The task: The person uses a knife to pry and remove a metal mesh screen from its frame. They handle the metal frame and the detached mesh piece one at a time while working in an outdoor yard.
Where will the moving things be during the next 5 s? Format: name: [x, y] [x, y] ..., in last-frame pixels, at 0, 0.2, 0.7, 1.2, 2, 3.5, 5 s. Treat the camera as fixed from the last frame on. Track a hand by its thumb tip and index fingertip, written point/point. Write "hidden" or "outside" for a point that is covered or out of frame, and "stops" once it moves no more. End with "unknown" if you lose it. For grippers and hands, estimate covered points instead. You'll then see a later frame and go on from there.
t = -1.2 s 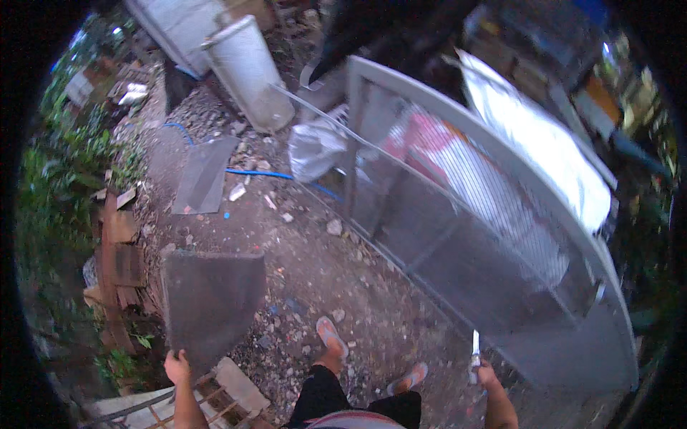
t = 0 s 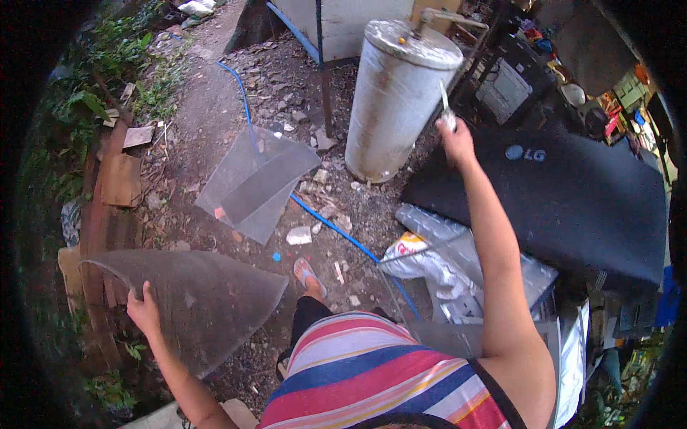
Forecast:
dark gray mesh sheet: [204, 306] [181, 228] [210, 119] [258, 167] [256, 192] [218, 123] [358, 315]
light gray mesh sheet with dark band: [258, 182] [258, 182] [258, 182] [258, 182] [258, 182] [234, 93] [426, 310]
knife: [447, 109] [435, 44] [413, 40] [430, 71] [455, 133] hidden outside
left hand: [143, 283]/[131, 286] [151, 186]/[140, 191] [160, 115]/[154, 123] [222, 201]/[218, 209] [234, 220]/[224, 235] [168, 84]/[170, 88] [438, 320]/[425, 310]
right hand: [435, 123]/[445, 123] [425, 53]/[444, 58] [398, 40]/[420, 34] [454, 111]/[465, 109] [442, 165]/[451, 166] [380, 247]/[384, 253] outside

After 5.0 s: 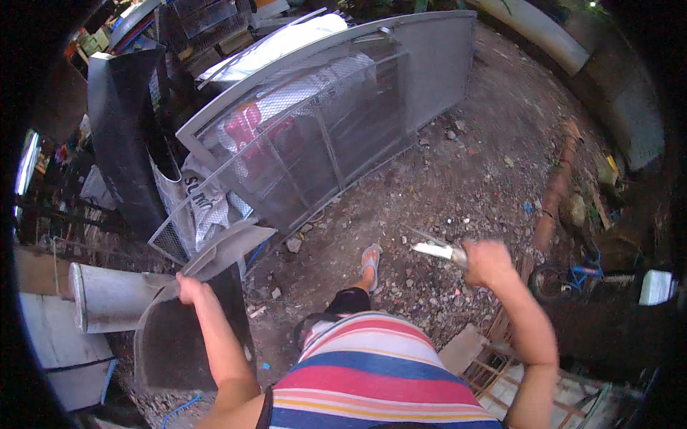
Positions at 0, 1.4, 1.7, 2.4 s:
dark gray mesh sheet: [191, 335] [346, 270] [349, 238] [346, 189]
light gray mesh sheet with dark band: [220, 254] [304, 204] [318, 190] [336, 144]
knife: [444, 253] [466, 117] [493, 123] [472, 103]
left hand: [177, 273]/[184, 280] [287, 277]/[299, 287] [313, 260]/[306, 265] [332, 186]/[329, 194]
right hand: [468, 275]/[469, 260] [474, 124]/[478, 123] [488, 129]/[490, 126] [475, 104]/[478, 107]

